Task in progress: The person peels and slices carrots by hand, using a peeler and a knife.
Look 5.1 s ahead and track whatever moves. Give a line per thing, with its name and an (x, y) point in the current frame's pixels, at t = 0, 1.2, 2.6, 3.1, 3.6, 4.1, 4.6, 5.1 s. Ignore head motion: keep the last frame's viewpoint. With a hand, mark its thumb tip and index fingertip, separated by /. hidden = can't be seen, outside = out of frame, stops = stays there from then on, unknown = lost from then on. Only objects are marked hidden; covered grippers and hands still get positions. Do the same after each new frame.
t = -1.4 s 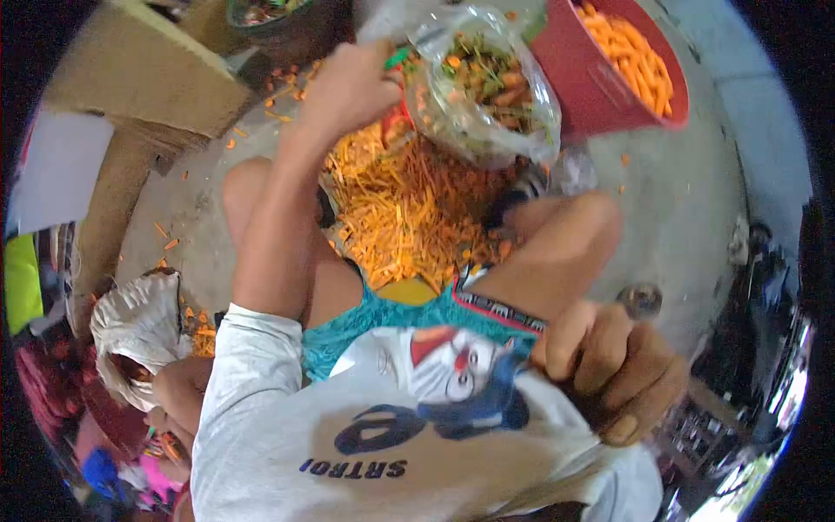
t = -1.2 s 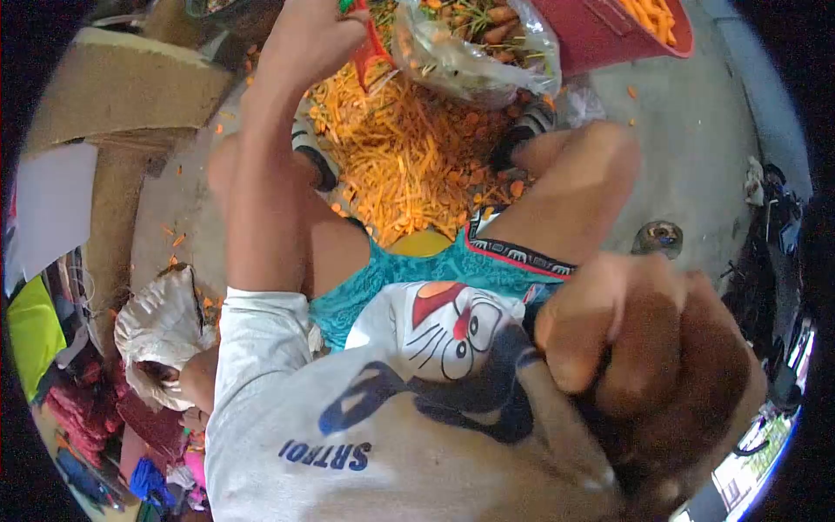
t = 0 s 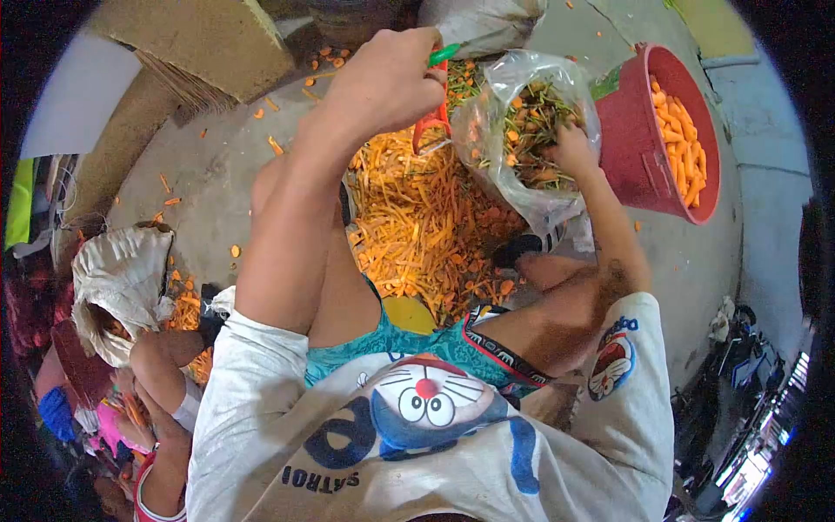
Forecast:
green-handled knife: (451, 51) (478, 80) (459, 38) (531, 139) (473, 62) (465, 53) (493, 65) (507, 77)
orange plastic peeler: (432, 115) (488, 127) (506, 90) (493, 192) (503, 109) (522, 98) (545, 119) (558, 140)
stubby tapered carrot: hidden (583, 146) (582, 157) (567, 170) (582, 166) (575, 174) (577, 186) (581, 202)
left hand: (433, 74)/(427, 58) (489, 107)/(475, 86) (503, 75)/(485, 63) (507, 153)/(497, 131) (503, 96)/(486, 81) (522, 82)/(508, 80) (551, 104)/(534, 95) (561, 122)/(551, 103)
right hand: (554, 145)/(558, 126) (584, 155)/(589, 132) (592, 169)/(592, 150) (544, 171)/(562, 166) (591, 158)/(584, 152) (594, 160)/(577, 143) (593, 171)/(576, 150) (597, 181)/(580, 156)

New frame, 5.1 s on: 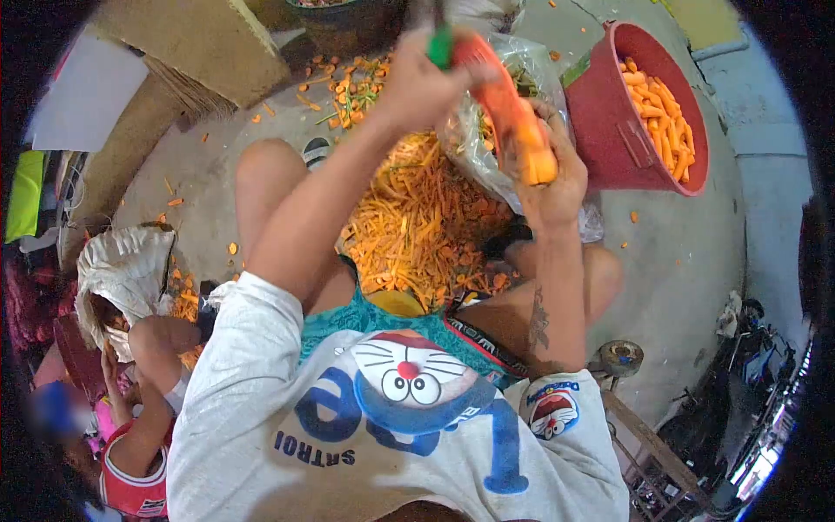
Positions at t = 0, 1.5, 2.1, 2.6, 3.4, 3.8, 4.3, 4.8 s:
green-handled knife: (440, 39) (410, 33) (394, 18) (468, 91) (492, 106) (479, 97) (467, 104) (464, 76)
orange plastic peeler: (497, 89) (476, 64) (458, 49) (521, 133) (474, 158) (462, 151) (434, 160) (439, 136)
stubby tapered carrot: (535, 151) (539, 141) (533, 145) (547, 144) (540, 140) (561, 130) (536, 141) hidden
left hand: (495, 70)/(487, 58) (461, 34)/(449, 31) (461, 43)/(452, 37) (503, 85)/(490, 76) (473, 118)/(468, 96) (465, 112)/(461, 99) (451, 121)/(446, 111) (446, 95)/(435, 83)
right hand: (547, 126)/(528, 107) (558, 128)/(535, 101) (555, 129)/(528, 105) (560, 138)/(533, 110) (552, 127)/(528, 126) (588, 116)/(549, 101) (545, 123)/(527, 123) (535, 100)/(527, 100)

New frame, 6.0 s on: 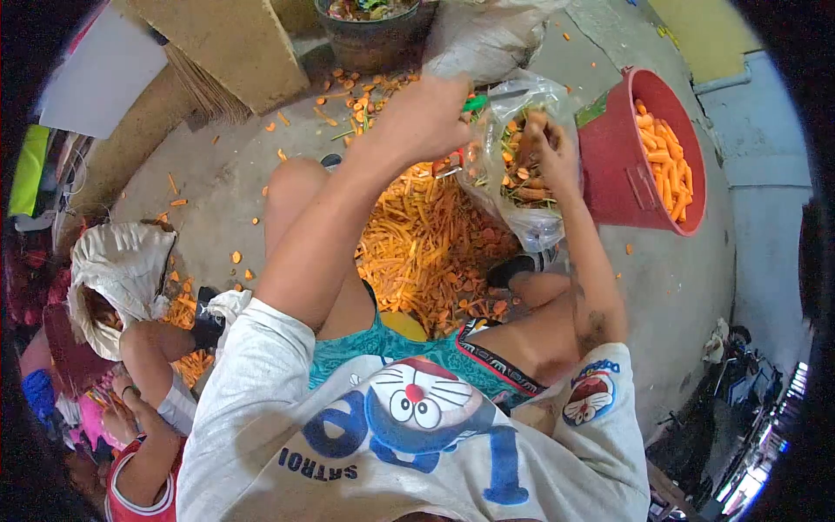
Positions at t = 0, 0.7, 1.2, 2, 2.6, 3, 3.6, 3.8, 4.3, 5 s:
green-handled knife: (484, 100) (475, 131) (464, 66) (490, 84) (516, 139) (519, 134) (448, 62) (487, 95) (434, 54) (442, 57)
orange plastic peeler: (450, 159) (430, 183) (511, 113) (537, 138) (558, 186) (560, 187) (508, 97) (543, 147) (503, 83) (512, 91)
slender carrot: (531, 138) (529, 167) (560, 180) (563, 206) (570, 214) (569, 219) (569, 186) (572, 212) (570, 192) (575, 195)
left hand: (462, 115)/(457, 97) (452, 150)/(442, 141) (517, 95)/(501, 92) (540, 129)/(531, 115) (559, 166)/(556, 146) (564, 164)/(554, 147) (509, 83)/(493, 75) (530, 128)/(523, 117) (495, 67)/(481, 55) (501, 87)/(496, 73)
right hand: (534, 128)/(536, 123) (533, 163)/(531, 151) (570, 167)/(547, 150) (580, 182)/(553, 159) (581, 172)/(550, 152) (582, 183)/(557, 160) (590, 184)/(562, 163) (588, 186)/(560, 164) (599, 202)/(566, 173) (596, 195)/(564, 168)

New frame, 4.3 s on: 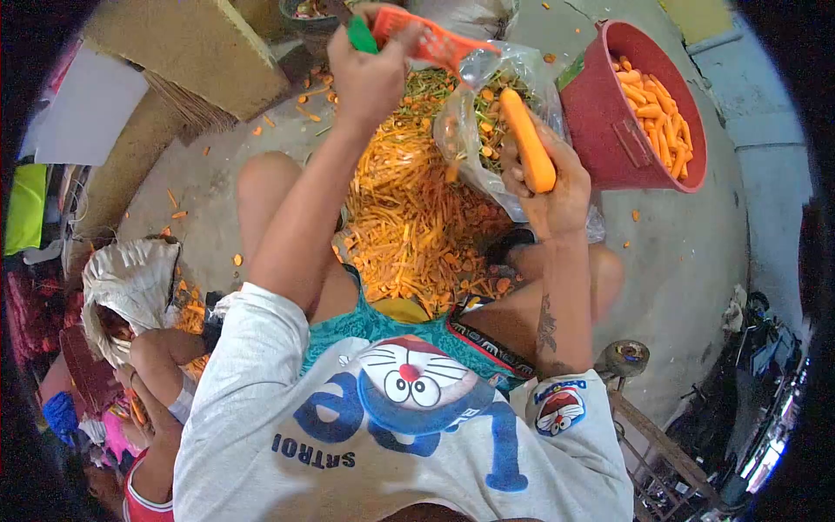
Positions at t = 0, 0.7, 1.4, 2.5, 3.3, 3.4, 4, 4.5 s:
green-handled knife: (359, 30) (364, 30) (497, 120) (510, 127) (443, 81) (438, 78) (417, 68) hidden
orange plastic peeler: (434, 42) (443, 48) (474, 167) (485, 170) (415, 147) (413, 143) (393, 136) (415, 138)
slender carrot: (527, 141) (535, 144) (525, 141) (536, 126) hidden hidden hidden hidden
left hand: (422, 28)/(407, 20) (431, 45)/(423, 33) (475, 136)/(478, 114) (485, 137)/(484, 116) (419, 100)/(410, 89) (416, 98)/(408, 87) (397, 88)/(390, 74) (419, 98)/(419, 77)
right hand: (564, 149)/(518, 121) (558, 141)/(518, 117) (543, 133)/(514, 130) (527, 134)/(529, 131) (497, 163)/(504, 159) (499, 181)/(506, 177) (512, 171)/(519, 170) (496, 110)/(501, 104)

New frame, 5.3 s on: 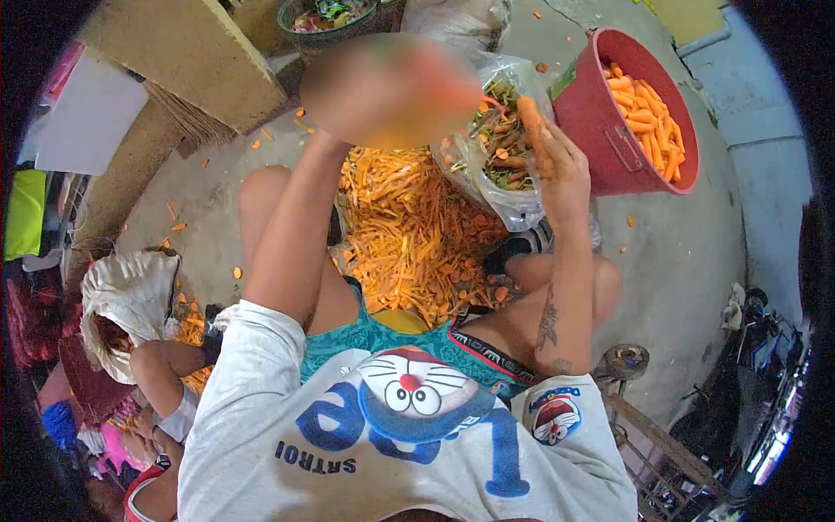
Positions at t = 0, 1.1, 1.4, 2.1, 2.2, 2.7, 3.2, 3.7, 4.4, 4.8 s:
green-handled knife: hidden (398, 54) (368, 44) (365, 42) (430, 86) (412, 66) (375, 52) (448, 114) (438, 106) (438, 101)
orange plastic peeler: (453, 89) (455, 81) (433, 64) (433, 58) (492, 122) (477, 101) (436, 66) (501, 148) (499, 140) (494, 133)
long carrot: (536, 136) (524, 146) (519, 149) (522, 145) (527, 145) (527, 163) (519, 145) (526, 151) stops
left hand: (443, 73)/(430, 68) (452, 70)/(441, 66) (421, 48)/(413, 43) (437, 65)/(429, 55) (469, 91)/(459, 80) (461, 82)/(453, 72) (418, 58)/(407, 58) (493, 125)/(485, 114) (475, 99)/(466, 85) (492, 121)/(482, 102)
right hand: (545, 134)/(534, 118) (551, 154)/(510, 131) (544, 148)/(506, 128) (547, 147)/(512, 133) (545, 145)/(515, 130) (541, 146)/(508, 138) (542, 154)/(508, 135) (548, 145)/(517, 125) stops

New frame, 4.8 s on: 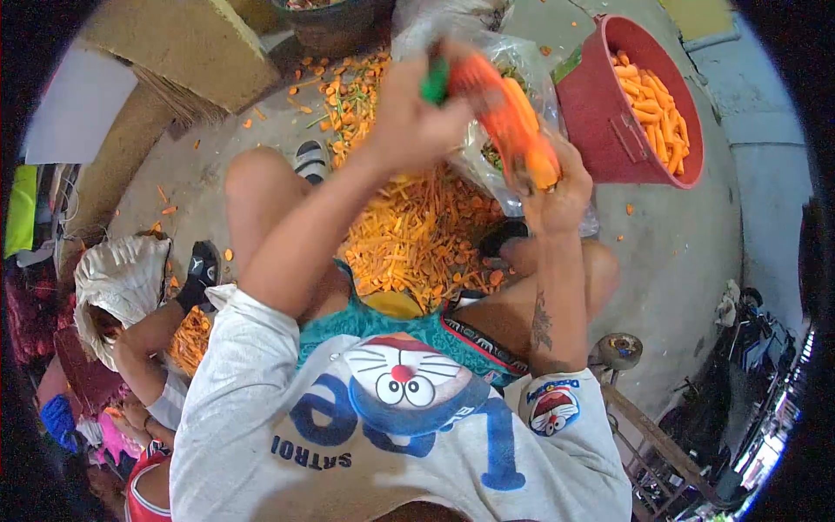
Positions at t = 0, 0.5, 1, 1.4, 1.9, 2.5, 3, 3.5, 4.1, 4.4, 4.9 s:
green-handled knife: (436, 76) (352, 17) (438, 71) (470, 96) (509, 130) (473, 17) (409, 25) (397, 31) outside (443, 44) (461, 42)
orange plastic peeler: (497, 112) (430, 29) (439, 110) (454, 154) (476, 178) (468, 59) (401, 65) (388, 68) (452, 41) (452, 65) (451, 96)
small carrot with stem: hidden hidden hidden hidden hidden hidden hidden hidden (553, 94) (546, 108) (538, 115)
left hand: (495, 100)/(485, 78) (421, 23)/(410, 15) (435, 77)/(427, 63) (456, 114)/(448, 101) (482, 133)/(477, 114) (468, 38)/(462, 21) (395, 49)/(399, 27) (372, 56)/(379, 34) (452, 25)/(441, 25) (432, 57)/(431, 36) (458, 62)/(448, 50)
right hand: (556, 129)/(525, 108) (549, 136)/(513, 115) (550, 127)/(519, 113) (567, 120)/(527, 96) (523, 128)/(519, 134) (584, 98)/(552, 96) (466, 126)/(475, 125) (511, 155)/(510, 141) (571, 89)/(546, 79) (570, 110)/(564, 102) (561, 105)/(541, 87)

